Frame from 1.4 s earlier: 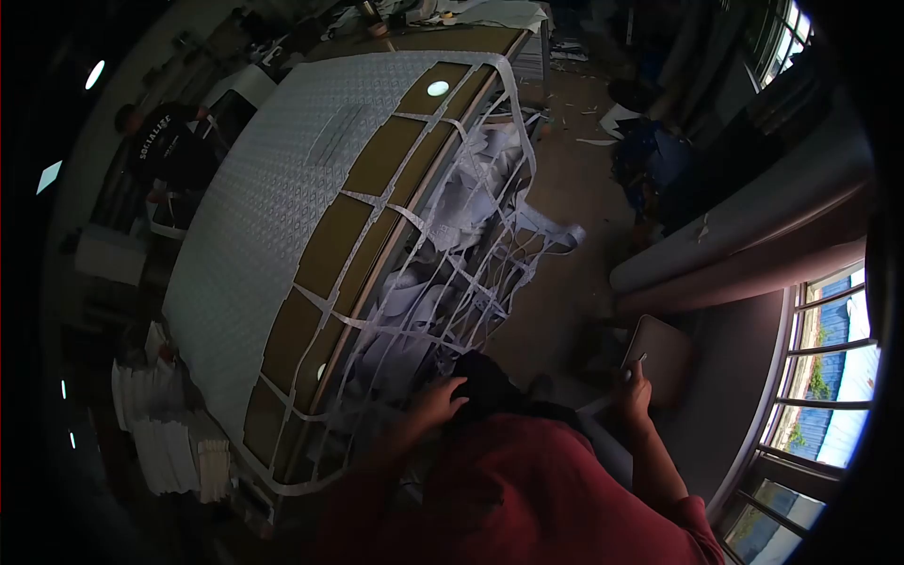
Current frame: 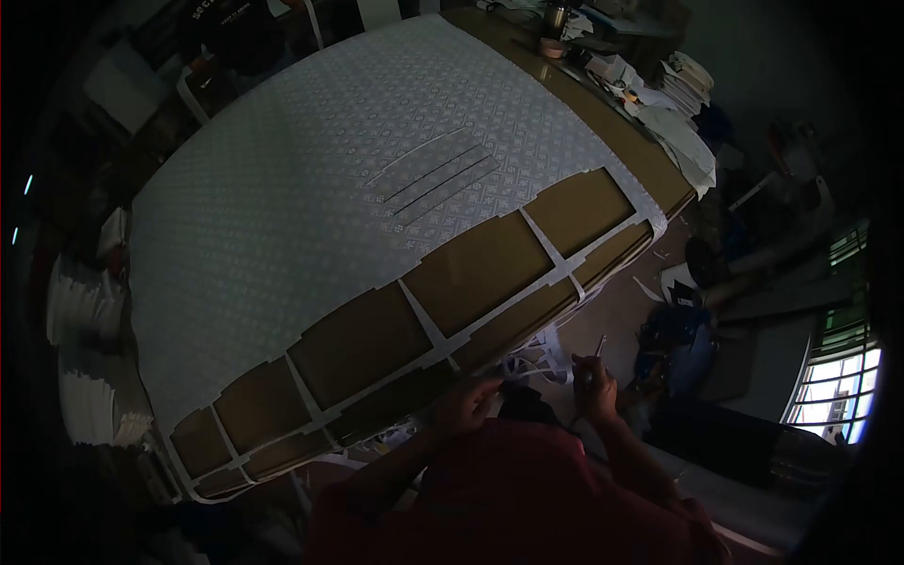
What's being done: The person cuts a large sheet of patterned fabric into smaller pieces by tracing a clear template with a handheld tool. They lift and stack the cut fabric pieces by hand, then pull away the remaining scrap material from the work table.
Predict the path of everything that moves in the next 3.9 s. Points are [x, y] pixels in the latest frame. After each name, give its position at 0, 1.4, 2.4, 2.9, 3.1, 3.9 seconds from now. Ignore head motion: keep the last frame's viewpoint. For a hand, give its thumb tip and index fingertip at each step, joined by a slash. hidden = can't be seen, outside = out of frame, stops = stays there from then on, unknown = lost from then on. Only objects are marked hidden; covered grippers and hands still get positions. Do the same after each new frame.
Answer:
large patterned fabric sheet: [332, 212] [291, 218] [280, 236] [288, 212] [313, 203] [297, 247]
slim metal cutting tool: [599, 349] [470, 179] [440, 188] [444, 188] [441, 189] [459, 188]
left hand: [494, 396]/[498, 380] [248, 360]/[253, 366] [256, 336]/[278, 336] [261, 347]/[289, 359] [269, 349]/[289, 360] [271, 351]/[290, 366]
right hand: [578, 369]/[581, 363] [454, 210]/[454, 192] [452, 215]/[438, 208] [458, 219]/[447, 214] [455, 222]/[448, 215] [463, 223]/[448, 202]

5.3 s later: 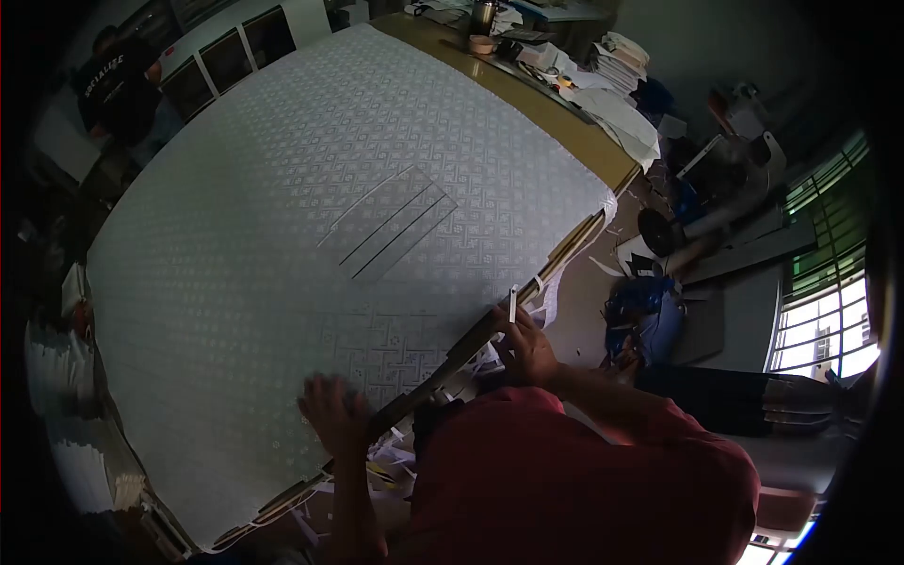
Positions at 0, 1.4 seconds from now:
slim metal cutting tool: [513, 305] [482, 350]
left hand: [355, 395]/[333, 379] [489, 508]/[471, 508]
right hand: [501, 344]/[497, 324] [490, 388]/[484, 384]

